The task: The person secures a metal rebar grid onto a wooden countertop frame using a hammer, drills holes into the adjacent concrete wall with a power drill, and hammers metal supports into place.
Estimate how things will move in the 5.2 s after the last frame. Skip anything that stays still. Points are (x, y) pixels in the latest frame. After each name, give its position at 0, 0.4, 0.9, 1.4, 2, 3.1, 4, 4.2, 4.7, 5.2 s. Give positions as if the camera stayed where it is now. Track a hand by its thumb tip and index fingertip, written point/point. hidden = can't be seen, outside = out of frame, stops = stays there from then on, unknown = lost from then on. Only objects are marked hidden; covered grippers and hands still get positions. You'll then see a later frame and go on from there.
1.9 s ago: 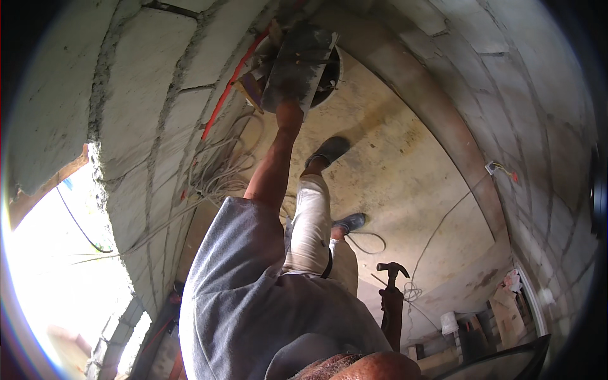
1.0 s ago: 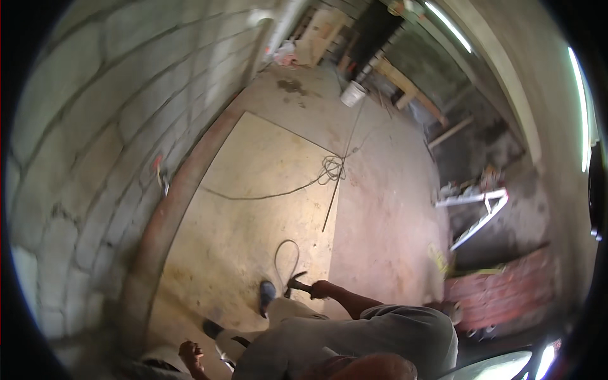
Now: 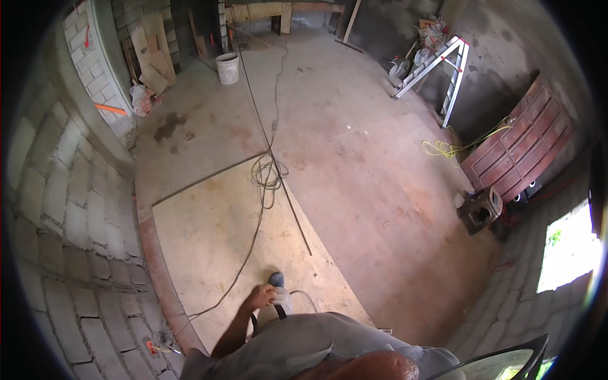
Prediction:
claw hammer: (384, 282) (388, 239) (388, 193) (373, 93) (365, 57) (342, 28) (319, 13) (315, 11) (304, 5) (295, 3)
small metal nail: (271, 279) (268, 200) (330, 151) hidden hidden hidden hidden hidden hidden hidden
left hand: (276, 288)/(276, 292) (266, 199)/(266, 203) (330, 149)/(329, 152) (365, 93)/(364, 96) (359, 54)/(359, 57) (324, 23)/(324, 24) (315, 12)/(315, 13) (312, 11)/(312, 12) (296, 8)/(296, 8) outside
right hand: (368, 332)/(375, 335) (363, 281)/(370, 286) (380, 194)/(386, 197) (368, 92)/(369, 94) (360, 56)/(361, 57) (340, 28)/(340, 29) (317, 13)/(317, 14) (314, 11)/(314, 12) (302, 4)/(303, 6) (294, 2)/(294, 3)

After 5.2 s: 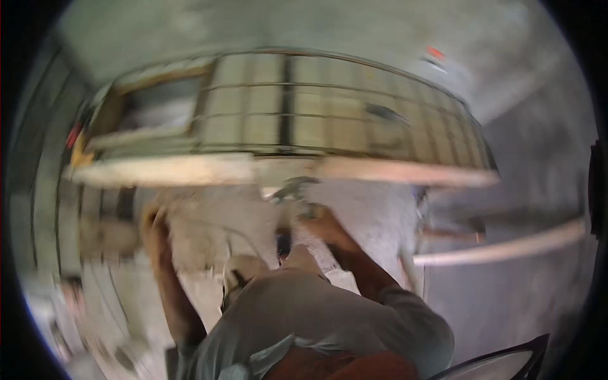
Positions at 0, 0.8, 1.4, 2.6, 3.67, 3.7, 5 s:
claw hammer: (308, 211) (262, 85) (207, 66) (188, 71) (181, 72) (194, 74) (145, 72)
left hand: (166, 205)/(167, 211) (203, 97)/(203, 96) (215, 98)/(215, 95) (222, 98)/(221, 104) (218, 104)/(212, 101) (218, 103)/(213, 99) (221, 104)/(217, 102)
right hand: (299, 217)/(299, 215) (245, 85)/(248, 82) (202, 65)/(200, 59) (186, 68)/(184, 69) (180, 72)/(177, 70) (186, 72)/(184, 71) (156, 75)/(154, 72)

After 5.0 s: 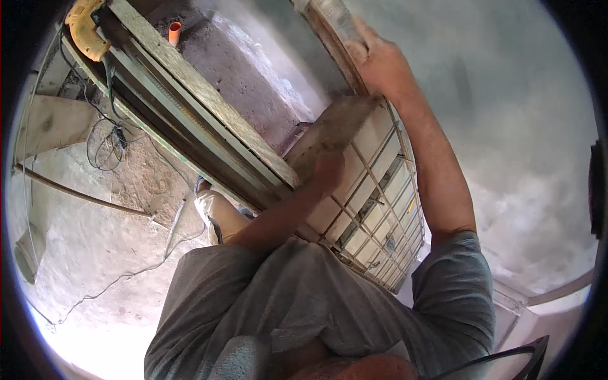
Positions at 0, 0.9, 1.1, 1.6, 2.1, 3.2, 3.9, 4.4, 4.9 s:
claw hammer: (344, 27) (390, 268) (366, 291) (358, 310) (377, 307) (382, 288) (393, 293) stops
long steel rebar rod: (388, 207) (388, 207) (388, 207) (388, 207) (388, 207) (388, 207) (388, 207) (385, 208) (402, 220)
small metal nail: hidden hidden hidden hidden hidden (362, 252) (377, 257) stops
left hand: (337, 161)/(334, 147) (318, 150)/(313, 138) (296, 204)/(298, 198) (290, 249)/(294, 241) (352, 257)/(355, 255) (349, 256)/(347, 254) (362, 196)/(367, 187) (357, 166)/(358, 161) (397, 194)/(388, 181)
right hand: (349, 63)/(347, 42) (377, 264)/(383, 254) (353, 284)/(354, 282) (349, 299)/(348, 297) (375, 299)/(376, 296) (386, 274)/(388, 268) (379, 288)/(380, 280) (379, 278)/(380, 271) (380, 257)/(382, 252)

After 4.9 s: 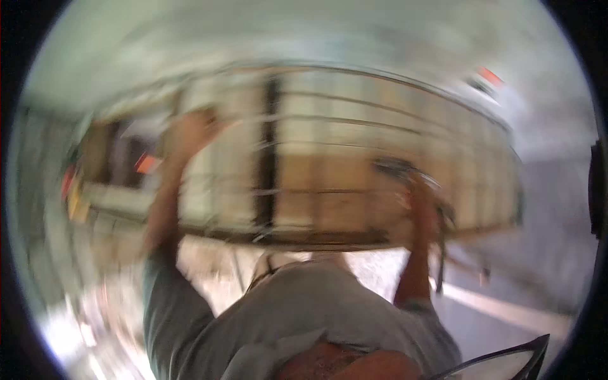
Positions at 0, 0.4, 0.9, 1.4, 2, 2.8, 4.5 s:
long steel rebar rod: (351, 123) (381, 157) (372, 153) (331, 158) (360, 160) (354, 126) (377, 121)
left hand: (229, 125)/(209, 129) (221, 179)/(204, 181) (238, 134)/(236, 133) (198, 195)/(194, 196) (219, 178)/(222, 173) (224, 130)/(218, 131) (288, 111)/(288, 108)
right hand: (408, 194)/(410, 185) (451, 157)/(441, 148) (425, 146)/(419, 147) (398, 133)/(391, 132) (425, 152)/(418, 149) (418, 133)/(416, 130) (417, 141)/(422, 136)

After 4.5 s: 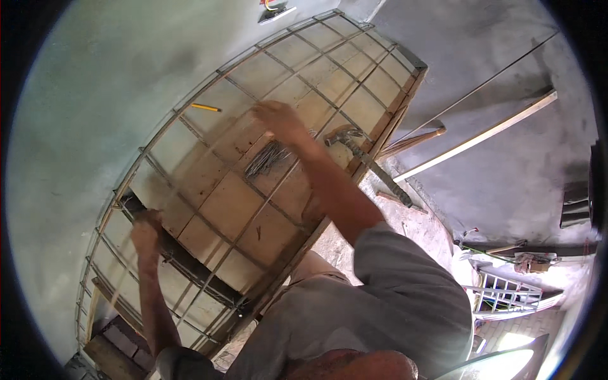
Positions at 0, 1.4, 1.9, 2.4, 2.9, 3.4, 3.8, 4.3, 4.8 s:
claw hammer: (371, 164) (457, 99) (430, 41) (405, 34) (410, 38) (408, 33) (410, 71) (415, 90) hidden
long steel rebar rod: (217, 142) (247, 72) (271, 110) (297, 81) (294, 84) (286, 89) (259, 96) (255, 106) (255, 106)
left hand: (158, 208)/(157, 206) (213, 105)/(202, 111) (291, 90)/(282, 77) (324, 67)/(314, 68) (318, 70)/(311, 73) (294, 83)/(289, 89) (271, 84)/(264, 85) (288, 179)/(272, 178) (355, 310)/(350, 313)
right hand: (263, 119)/(264, 108) (452, 108)/(447, 113) (425, 51)/(425, 50) (403, 42)/(404, 33) (410, 49)/(412, 43) (405, 41)/(408, 33) (407, 75)/(406, 77) (421, 93)/(412, 84) (304, 203)/(283, 198)

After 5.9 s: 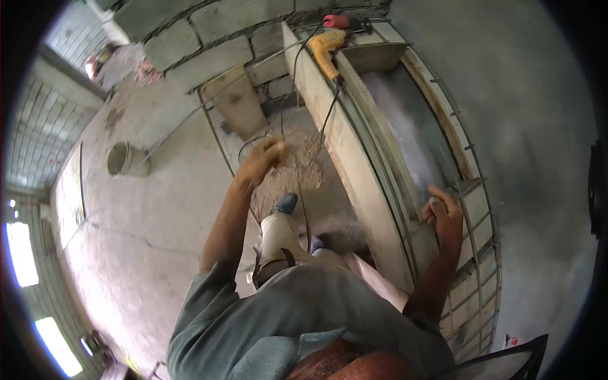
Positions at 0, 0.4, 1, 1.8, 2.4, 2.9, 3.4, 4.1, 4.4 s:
yellow power drill with red side handle: (325, 46) (325, 46) (327, 44) (367, 57) (340, 50) (316, 46) (316, 46) (320, 43) (336, 33)
black extension cord power strip: (276, 156) (276, 156) (276, 156) (276, 156) (279, 164) (286, 140) (288, 145) (280, 163) (278, 143)
left hand: (283, 142)/(287, 141) (367, 152)/(367, 148) (245, 187)/(246, 187) (262, 170)/(261, 170) (272, 169)/(274, 171) (269, 152)/(273, 153) (281, 153)/(283, 150) (279, 166)/(279, 162) (284, 152)/(289, 155)
right hand: (432, 197)/(430, 188) (423, 184)/(422, 181) (315, 68)/(337, 52) (360, 69)/(373, 62) (359, 65)/(371, 61) (296, 133)/(303, 139) (291, 137)/(289, 151) (322, 58)/(340, 55) (341, 55)/(351, 61)

